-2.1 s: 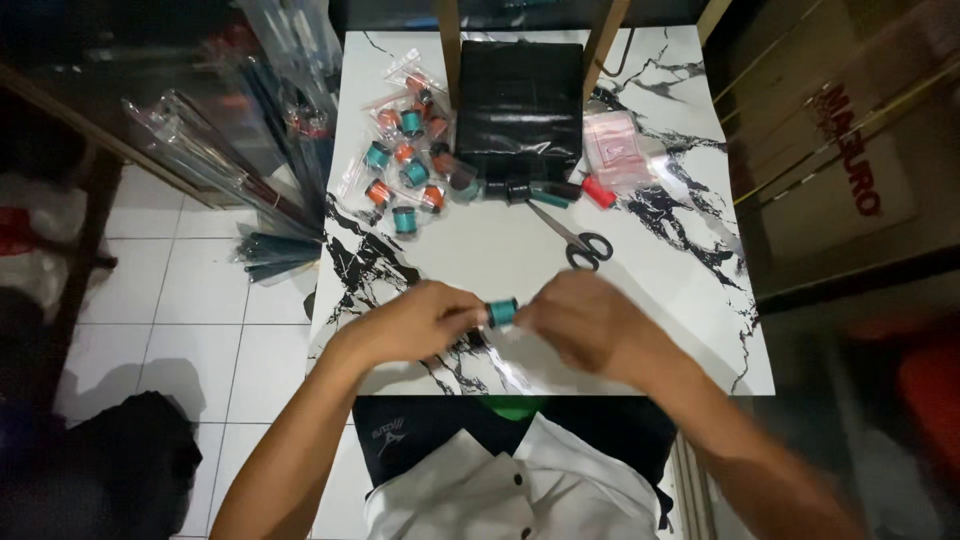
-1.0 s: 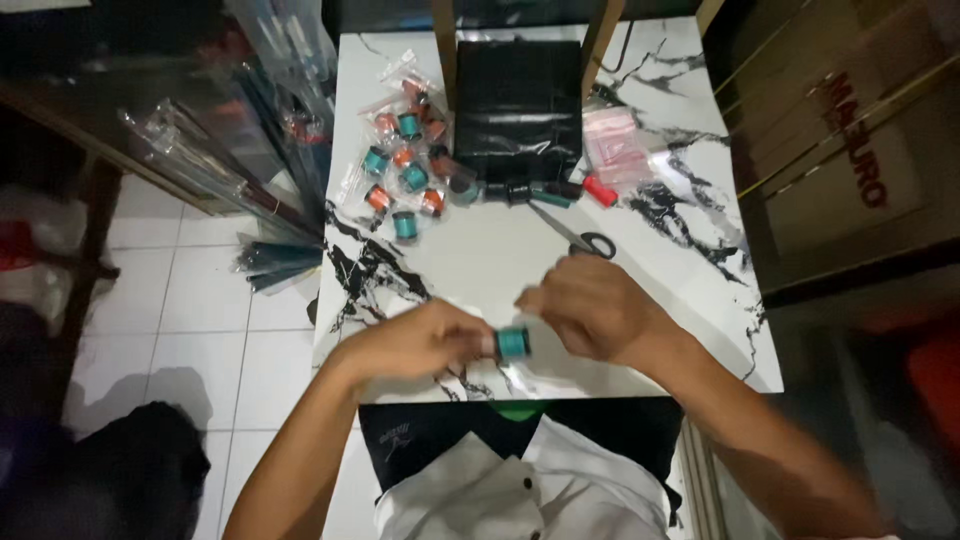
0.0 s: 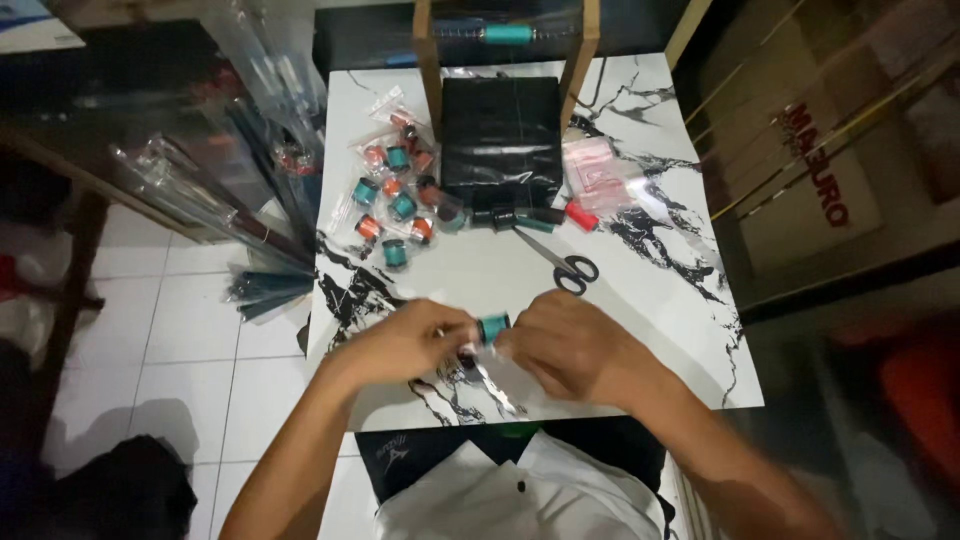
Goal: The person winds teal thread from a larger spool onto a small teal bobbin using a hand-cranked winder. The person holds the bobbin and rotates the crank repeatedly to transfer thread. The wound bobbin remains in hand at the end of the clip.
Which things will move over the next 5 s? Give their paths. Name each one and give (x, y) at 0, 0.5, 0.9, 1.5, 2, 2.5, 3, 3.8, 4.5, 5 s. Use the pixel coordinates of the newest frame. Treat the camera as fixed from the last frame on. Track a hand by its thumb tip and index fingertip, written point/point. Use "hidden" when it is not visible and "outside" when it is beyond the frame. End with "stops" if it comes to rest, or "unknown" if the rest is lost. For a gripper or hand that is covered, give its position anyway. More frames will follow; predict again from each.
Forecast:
small teal thread bobbin: (494, 327) (492, 311) (510, 324) (496, 280) (480, 272) (481, 293) (492, 306) (511, 353) (490, 333) (511, 345)
left hand: (466, 334)/(483, 340) (465, 319)/(479, 324) (478, 335)/(500, 341) (467, 299)/(488, 301) (461, 292)/(480, 288) (457, 310)/(474, 310) (468, 319)/(486, 317) (484, 353)/(499, 355) (475, 344)/(492, 352) (494, 353)/(512, 356)
right hand: (510, 351)/(510, 355) (510, 351)/(518, 361) (521, 320)/(518, 327) (511, 326)/(506, 323) (506, 331)/(500, 332) (497, 342)/(481, 338) (509, 324)/(506, 347) (506, 298)/(499, 304) (509, 308)/(505, 315) (513, 309)/(510, 308)

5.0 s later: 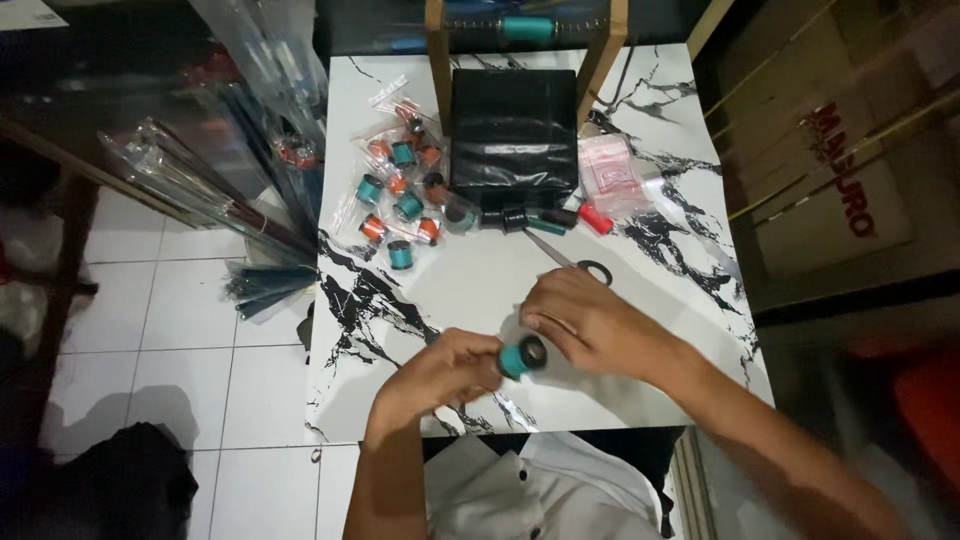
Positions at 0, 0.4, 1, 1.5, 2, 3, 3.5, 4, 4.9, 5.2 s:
small teal thread bobbin: (521, 357) (502, 303) (491, 301) (492, 301) (508, 328) (546, 359) (512, 313) (532, 304) (514, 306) (532, 325)
left hand: (502, 365)/(521, 368) (487, 325)/(502, 323) (474, 323)/(488, 324) (478, 324)/(494, 322) (492, 348)/(510, 354) (527, 366)/(522, 382) (490, 324)/(499, 342) (506, 317)/(512, 310) (489, 324)/(502, 316) (500, 337)/(517, 330)
right hand: (525, 324)/(522, 323) (540, 332)/(531, 325) (526, 342)/(518, 333) (524, 340)/(524, 336) (535, 339)/(528, 341) (536, 308)/(533, 310) (540, 346)/(533, 353) (529, 328)/(526, 328) (547, 352)/(541, 351) (544, 295)/(533, 300)

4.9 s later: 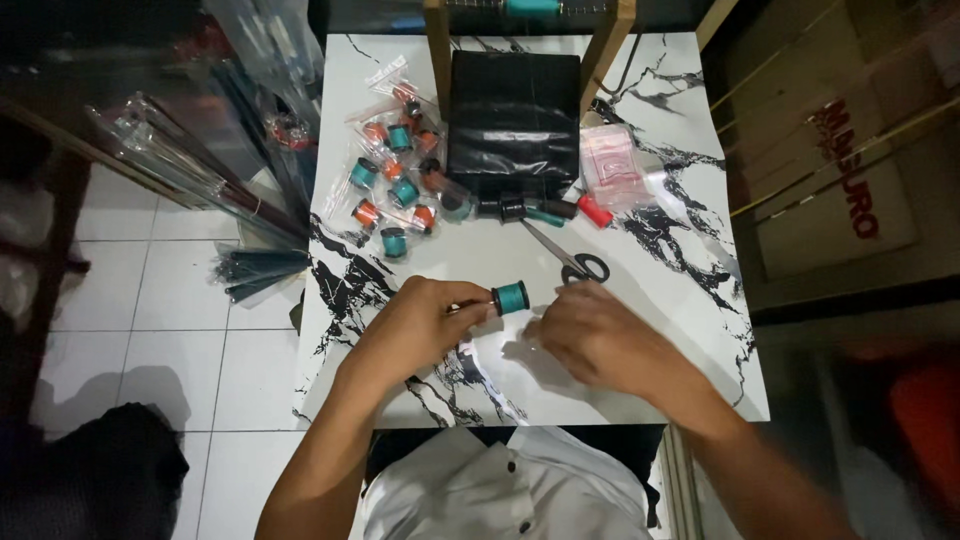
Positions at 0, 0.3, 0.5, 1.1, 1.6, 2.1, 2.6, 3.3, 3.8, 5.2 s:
small teal thread bobbin: (510, 297) (528, 317) (508, 307) (512, 319) (509, 318) (500, 318) (499, 310) (491, 303) (496, 301) (508, 311)
left hand: (483, 315)/(497, 308) (494, 329)/(512, 323) (475, 317)/(491, 313) (478, 329)/(493, 327) (473, 330)/(491, 328) (468, 326)/(482, 323) (465, 318)/(478, 313) (464, 317)/(476, 310) (466, 313)/(482, 303) (479, 321)/(494, 320)
right hand: (542, 345)/(536, 344) (541, 287)/(529, 292) (531, 359)/(526, 357) (532, 373)/(530, 374) (522, 376)/(521, 376) (514, 362)/(516, 370) (521, 329)/(514, 335) (509, 378)/(511, 379) (511, 357)/(501, 358) (517, 341)/(502, 344)

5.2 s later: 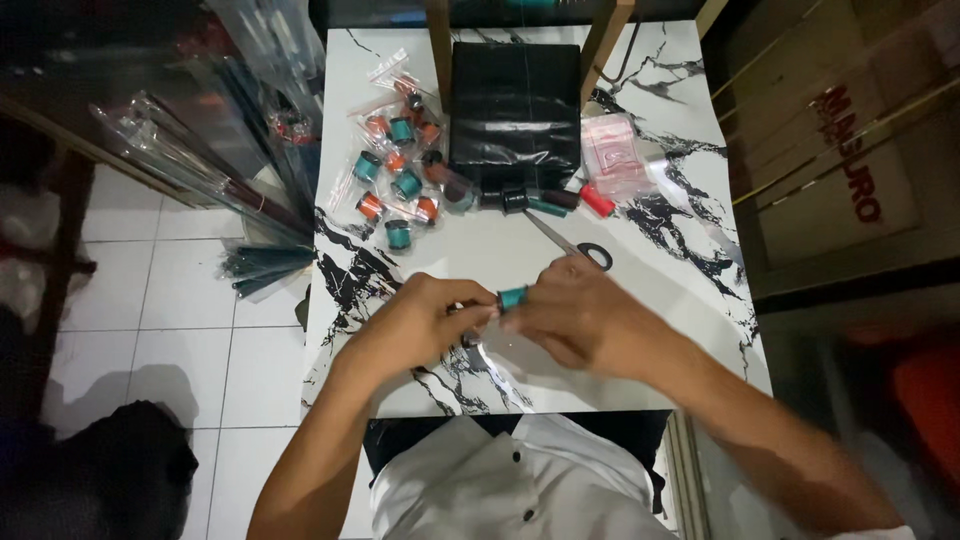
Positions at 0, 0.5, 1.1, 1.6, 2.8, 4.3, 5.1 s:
small teal thread bobbin: (511, 299) (519, 320) (532, 357) (483, 276) (480, 278) (518, 356) (526, 369)
left hand: (484, 309)/(498, 308) (494, 330)/(504, 327) (508, 362)/(516, 363) (473, 299)/(478, 296) (464, 304)/(475, 295) (492, 359)/(505, 361) (499, 372)/(506, 377)
right hand: (521, 329)/(506, 332) (512, 297)/(497, 303) (532, 325)/(536, 338) (509, 338)/(508, 338) (566, 300)/(552, 266) (525, 314)/(529, 330) (524, 334)/(545, 350)

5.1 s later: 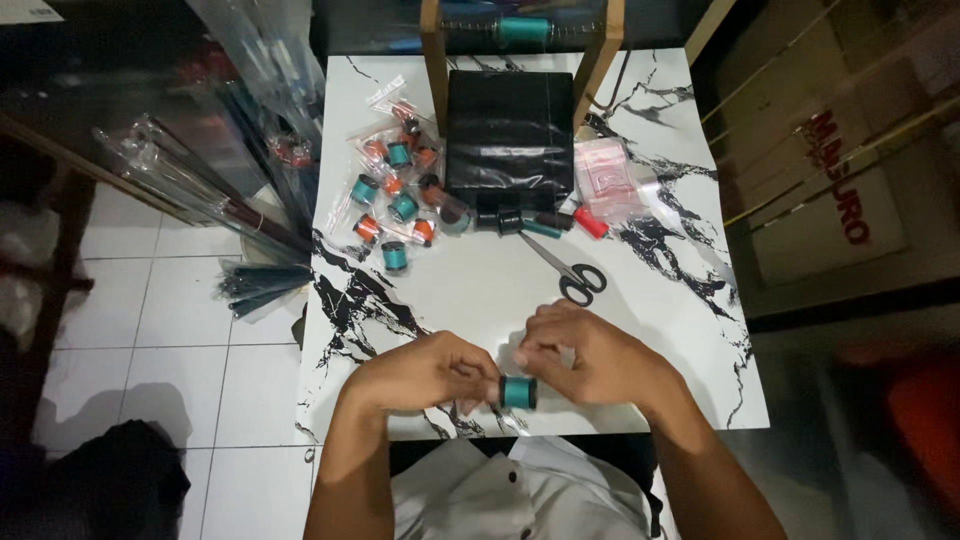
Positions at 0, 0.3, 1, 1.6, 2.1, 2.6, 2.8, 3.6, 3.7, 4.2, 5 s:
small teal thread bobbin: (518, 391) (482, 282) (486, 309) (511, 339) (503, 317) (477, 288) (488, 296) (494, 295) (480, 280) (500, 349) (477, 294)
left hand: (491, 395)/(498, 400) (462, 309)/(476, 302) (464, 328)/(477, 322) (488, 349)/(500, 345) (480, 332)/(493, 333) (463, 309)/(472, 303) (472, 316)/(484, 310) (474, 314)/(486, 307) (462, 303)/(474, 296) (468, 366)/(492, 355) (458, 322)/(473, 310)
right hand: (515, 357)/(535, 373) (511, 326)/(506, 337) (515, 332)/(511, 339) (536, 304)/(530, 313) (540, 313)/(534, 322) (534, 318)/(531, 330) (531, 325)/(528, 330) (517, 316)/(502, 316) (514, 328)/(496, 327) (512, 339)/(514, 352) (529, 313)/(511, 332)

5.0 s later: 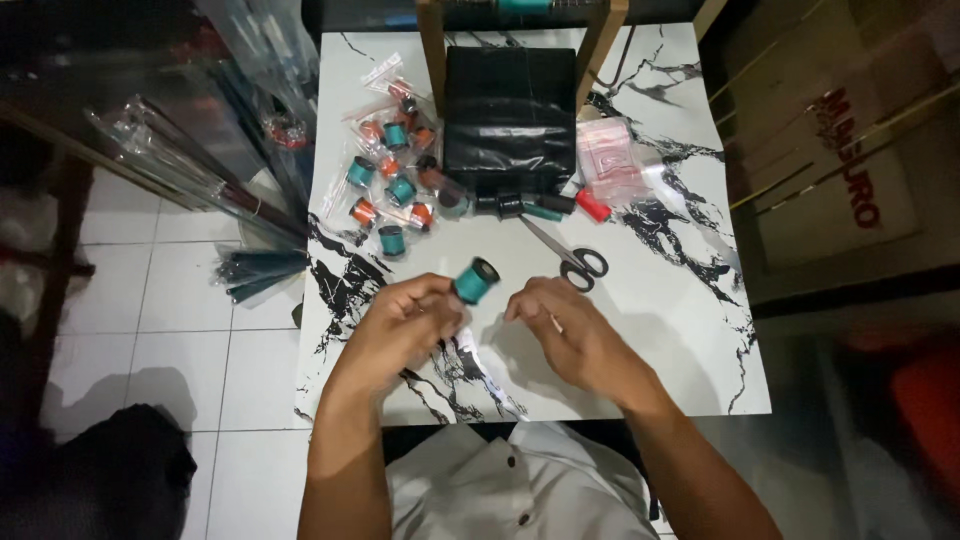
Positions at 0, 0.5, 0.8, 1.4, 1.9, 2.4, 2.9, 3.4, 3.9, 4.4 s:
small teal thread bobbin: (474, 280) (507, 349) (472, 276) (479, 282) (476, 297) (483, 320) (494, 325) (495, 321) (497, 320) (491, 330)
left hand: (455, 309)/(470, 296) (481, 359)/(498, 359) (447, 303)/(465, 291) (455, 303)/(471, 294) (450, 312)/(466, 306) (454, 333)/(473, 320) (466, 334)/(484, 326) (474, 327)/(485, 332) (475, 332)/(489, 329) (468, 339)/(486, 336)
right hand: (527, 299)/(509, 319) (536, 285)/(530, 292) (509, 344)/(512, 355) (516, 325)/(508, 277) (500, 328)/(483, 328) (497, 347)/(488, 345) (521, 340)/(516, 345) (531, 352)/(521, 357) (531, 354)/(516, 369) (522, 373)/(511, 383)

